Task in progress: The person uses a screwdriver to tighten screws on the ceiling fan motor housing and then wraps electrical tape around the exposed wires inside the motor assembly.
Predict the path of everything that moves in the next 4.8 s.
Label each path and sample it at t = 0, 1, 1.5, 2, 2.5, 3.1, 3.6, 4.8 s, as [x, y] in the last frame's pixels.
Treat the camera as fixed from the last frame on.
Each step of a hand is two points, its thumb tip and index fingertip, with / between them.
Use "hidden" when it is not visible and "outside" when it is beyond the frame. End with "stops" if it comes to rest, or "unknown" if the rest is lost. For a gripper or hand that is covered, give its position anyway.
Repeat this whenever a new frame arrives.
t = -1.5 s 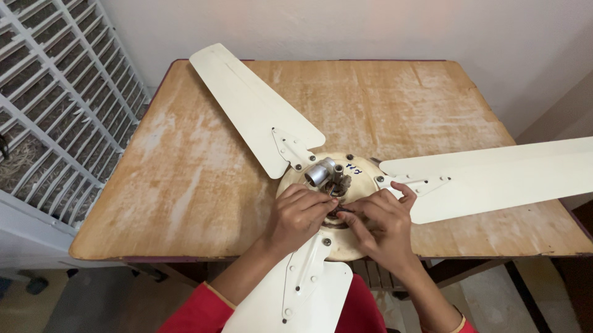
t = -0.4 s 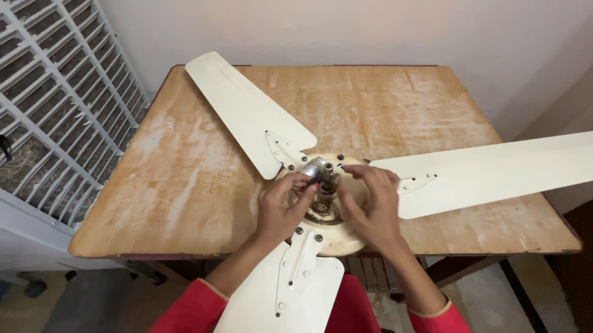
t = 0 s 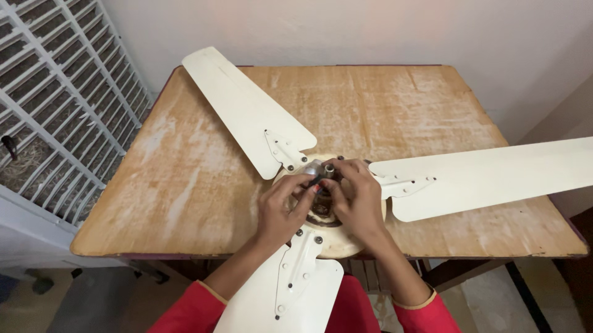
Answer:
right hand: [332, 182]/[332, 163] [335, 183]/[322, 166] [327, 192]/[334, 167] [328, 193]/[336, 168] [326, 191]/[341, 158] [343, 193]/[334, 162] [329, 184]/[334, 163] [335, 182]/[324, 167]

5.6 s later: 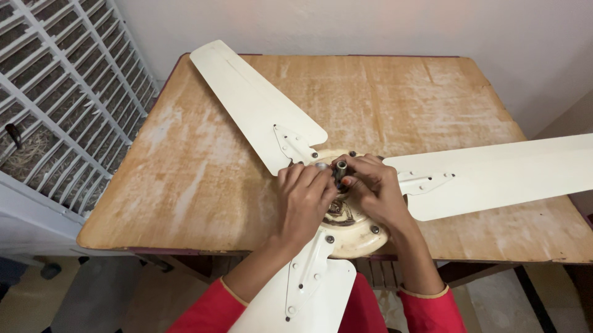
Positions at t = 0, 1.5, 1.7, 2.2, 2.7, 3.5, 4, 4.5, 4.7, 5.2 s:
black electrical tape: [338, 179] [340, 189] [341, 190] hidden hidden [353, 200] [355, 199] [354, 211] stops
left hand: [332, 183]/[331, 172] [333, 199]/[329, 191] [333, 201]/[331, 191] [312, 194]/[306, 194] [321, 203]/[321, 211] [334, 202]/[339, 193] [349, 211]/[349, 199] [348, 217]/[347, 211] [348, 214]/[343, 208] [349, 219]/[354, 197]
right hand: [349, 181]/[337, 163] [359, 187]/[362, 156] [350, 200]/[351, 173] [354, 203]/[347, 196] [353, 203]/[352, 194] [355, 204]/[358, 191] [363, 204]/[364, 185] [361, 214]/[365, 195] stops

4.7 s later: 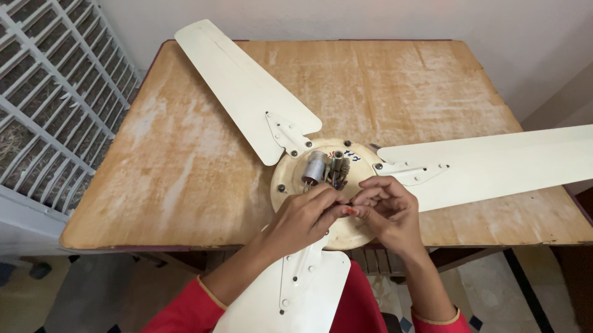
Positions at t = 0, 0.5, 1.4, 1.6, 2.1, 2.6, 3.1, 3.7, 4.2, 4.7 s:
black electrical tape: [349, 205] [351, 205] [347, 209] [350, 205] [348, 204] [367, 194] [350, 206] [348, 211] [351, 217] [355, 214]
left hand: [344, 209]/[339, 203] [346, 213]/[350, 191] [346, 213]/[340, 206] [347, 212]/[340, 203] [343, 211]/[340, 204] [342, 213]/[340, 208] [342, 210]/[344, 201] [342, 214]/[343, 208] [342, 220]/[338, 213] [340, 217]/[337, 212]
right hand: [356, 207]/[362, 186] [358, 206]/[364, 188] [356, 209]/[354, 208] [359, 206]/[355, 205] [357, 208]/[355, 205] [377, 195]/[370, 195] [361, 207]/[356, 205] [358, 210]/[353, 203] [368, 216]/[356, 210] [372, 217]/[358, 205]

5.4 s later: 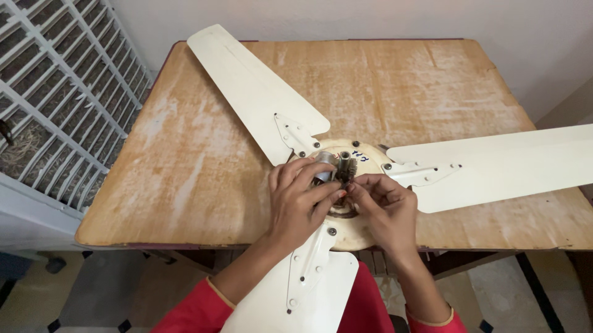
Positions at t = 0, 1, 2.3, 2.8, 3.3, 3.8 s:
right hand: [354, 185]/[352, 180] [352, 196]/[346, 176] [352, 195]/[346, 186] [351, 193]/[347, 191] [360, 200]/[349, 186] [368, 199]/[356, 188]

